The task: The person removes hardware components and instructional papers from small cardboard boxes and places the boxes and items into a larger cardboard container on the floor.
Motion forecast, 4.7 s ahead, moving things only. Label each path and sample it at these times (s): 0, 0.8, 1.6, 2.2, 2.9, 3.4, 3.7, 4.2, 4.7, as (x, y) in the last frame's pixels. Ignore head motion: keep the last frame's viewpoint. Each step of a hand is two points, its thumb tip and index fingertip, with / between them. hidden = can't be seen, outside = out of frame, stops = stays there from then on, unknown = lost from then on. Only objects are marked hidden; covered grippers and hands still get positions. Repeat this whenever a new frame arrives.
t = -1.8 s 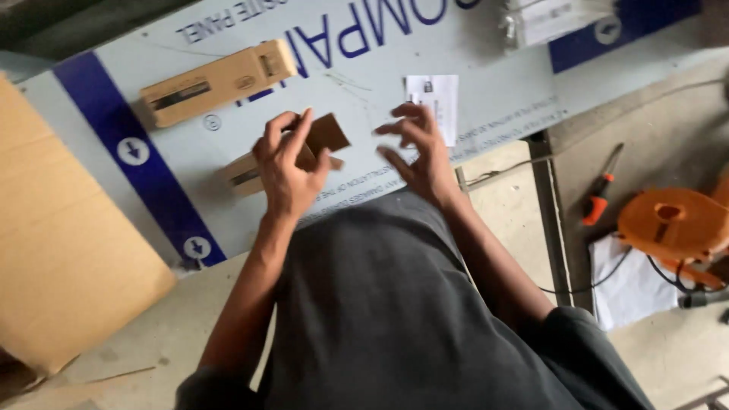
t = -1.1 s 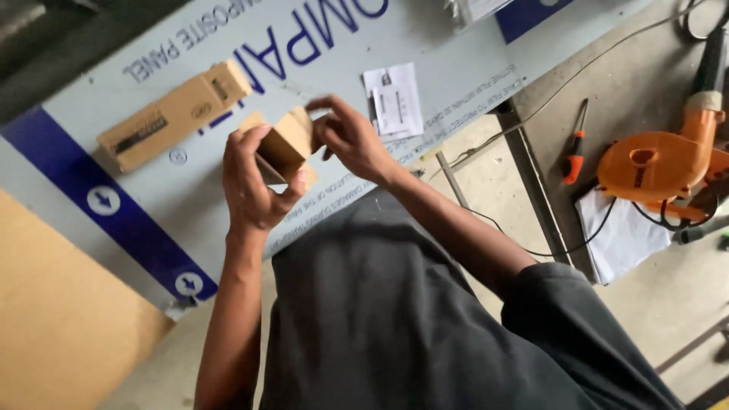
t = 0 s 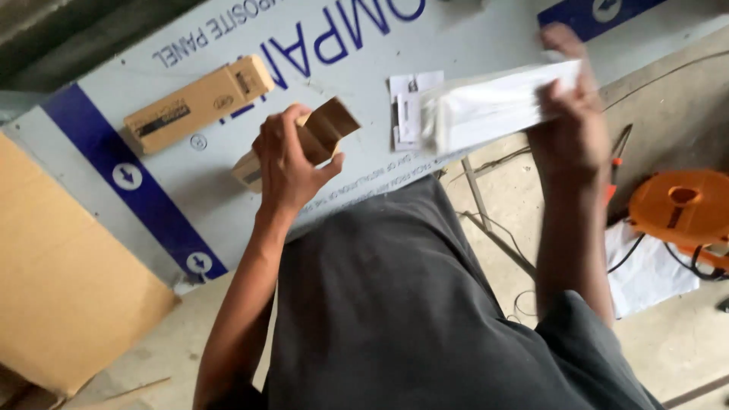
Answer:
small brown cardboard box: (298, 143) (246, 174) (259, 170) (268, 152) (294, 145) (287, 169) (260, 176) stops
plastic-wrapped metal fitting: (499, 106) (333, 175) (325, 176) (281, 168) (323, 162) hidden hidden hidden hidden
white instruction papers: (412, 108) (412, 108) (412, 108) (412, 108) (412, 108) (413, 108) (388, 169) (382, 187) (388, 193)
left hand: (339, 155)/(307, 116) (328, 196)/(293, 144) (328, 180)/(301, 135) (320, 168)/(280, 126) (323, 161)/(300, 121) (359, 159)/(340, 127) (360, 150)/(370, 152) (373, 175)/(379, 163) (294, 211)/(309, 136)
right hand: (546, 90)/(540, 43) (405, 149)/(414, 125) (360, 145)/(368, 128) (297, 181)/(310, 134) (380, 153)/(367, 113) (411, 122)/(433, 114) (404, 179)/(390, 188) (398, 192)/(416, 181) (400, 228)/(409, 231)

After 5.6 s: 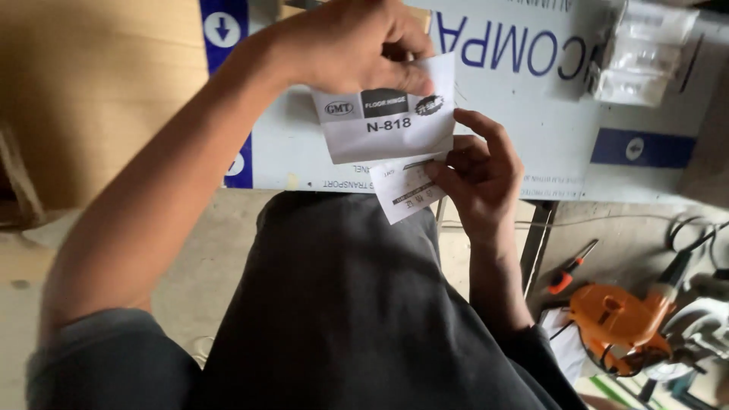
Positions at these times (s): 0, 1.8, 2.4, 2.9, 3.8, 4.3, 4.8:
small brown cardboard box: hidden (425, 128) (463, 138) (458, 134) (456, 132) (454, 131) (440, 135)
white instruction papers: (390, 131) (612, 252) stops
left hand: (432, 95)/(403, 91) (446, 151)/(446, 104) (460, 171)/(464, 133) (478, 151)/(470, 107) (472, 150)/(475, 104) (467, 128)/(463, 119) (447, 143)/(461, 128)
right hand: (428, 165)/(455, 116) (458, 186)/(467, 162) (477, 148)/(500, 142) (476, 149)/(493, 121) (482, 150)/(479, 126) (482, 153)/(480, 127) (445, 154)/(456, 137)

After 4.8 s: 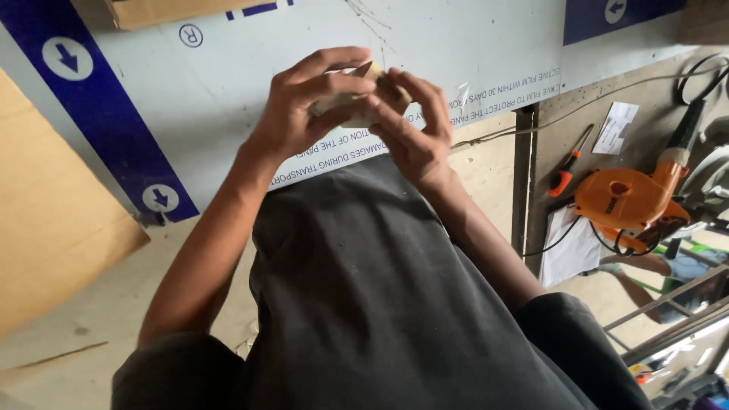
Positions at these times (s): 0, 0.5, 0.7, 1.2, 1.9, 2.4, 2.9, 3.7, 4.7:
small brown cardboard box: (362, 93) (376, 93) (376, 95) (362, 104) outside outside outside hidden hidden
small brown cardboard box: (194, 8) (194, 8) (194, 8) (194, 8) (194, 8) (194, 8) (194, 8) (194, 8) (263, 96)
left hand: (368, 107)/(373, 87) (368, 106)/(374, 76) (375, 98)/(384, 58) (367, 113)/(361, 69) outside outside outside (100, 238)/(26, 216) (241, 79)/(252, 60)
right hand: (373, 118)/(374, 98) (390, 129)/(405, 100) (391, 107)/(398, 107) (368, 130)/(371, 119) outside outside outside (355, 131)/(356, 114) unknown

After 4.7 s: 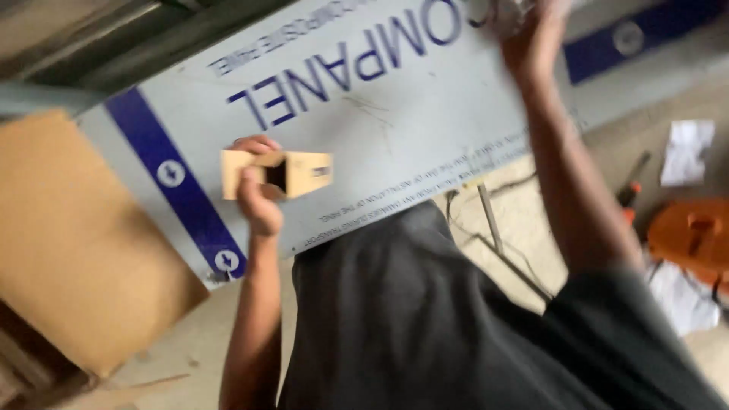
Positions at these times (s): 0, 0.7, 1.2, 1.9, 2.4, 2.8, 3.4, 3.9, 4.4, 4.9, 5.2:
small brown cardboard box: (277, 174) (291, 206) (298, 206) (298, 183) (300, 184) (287, 193) (284, 200) (288, 201) (287, 198) (294, 197) (284, 196)
plastic-wrapped metal fitting: hidden hidden hidden hidden (464, 75) (449, 110) (399, 168) (413, 130) (352, 162) (305, 184) (291, 199)
left hand: (250, 169)/(263, 153) (302, 234)/(289, 167) (308, 231)/(298, 180) (302, 205)/(284, 164) (304, 207)/(279, 164) (304, 212)/(275, 180) (305, 214)/(278, 180) (307, 224)/(285, 179) (327, 226)/(288, 171) (323, 218)/(292, 166) (311, 219)/(283, 163)

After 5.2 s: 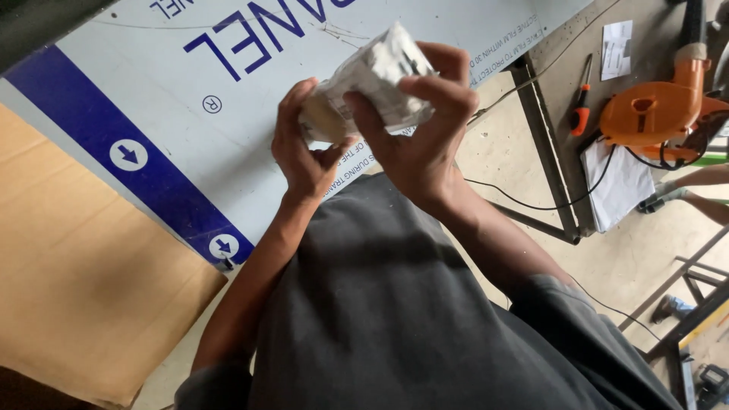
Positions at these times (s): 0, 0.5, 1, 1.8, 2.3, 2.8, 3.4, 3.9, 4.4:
small brown cardboard box: (322, 118) (328, 120) (325, 118) (323, 115) (335, 122) (334, 119) (325, 120) (326, 126) (306, 127)
plastic-wrapped metal fitting: (374, 82) (358, 97) (344, 103) (327, 110) (344, 119) hidden hidden hidden hidden
left hand: (355, 140)/(307, 86) (364, 132)/(311, 91) (355, 139)/(302, 97) (345, 148)/(285, 90) (344, 154)/(319, 108) (330, 116)/(311, 126) (308, 121)/(309, 115) (312, 99)/(318, 102) (306, 143)/(278, 109)
right hand: (360, 95)/(417, 85) (357, 112)/(376, 93) (337, 170)/(332, 119) (342, 118)/(355, 101) (355, 151)/(358, 143) (352, 131)/(355, 109) (340, 139)/(335, 122) (341, 116)/(336, 106) (341, 123)/(321, 76)

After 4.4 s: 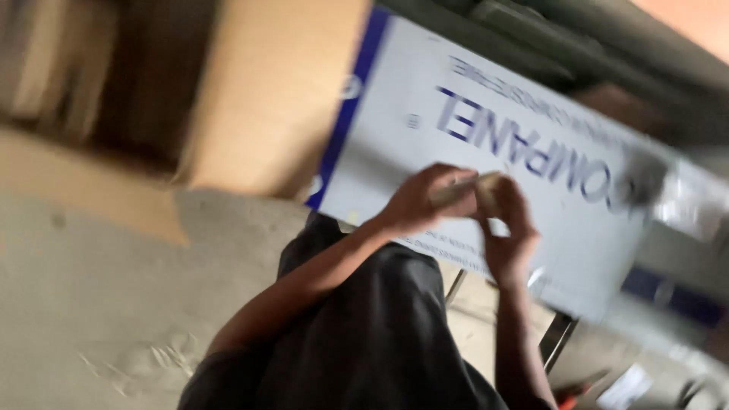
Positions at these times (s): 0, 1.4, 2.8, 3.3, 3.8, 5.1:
small brown cardboard box: (469, 194) (139, 99) hidden hidden hidden hidden
plastic-wrapped metal fitting: hidden hidden hidden hidden (683, 229) (447, 220)
left hand: (472, 201)/(473, 169) outside unknown
right hand: (481, 215)/(510, 184) (126, 81)/(157, 28) (458, 200)/(477, 193) unknown

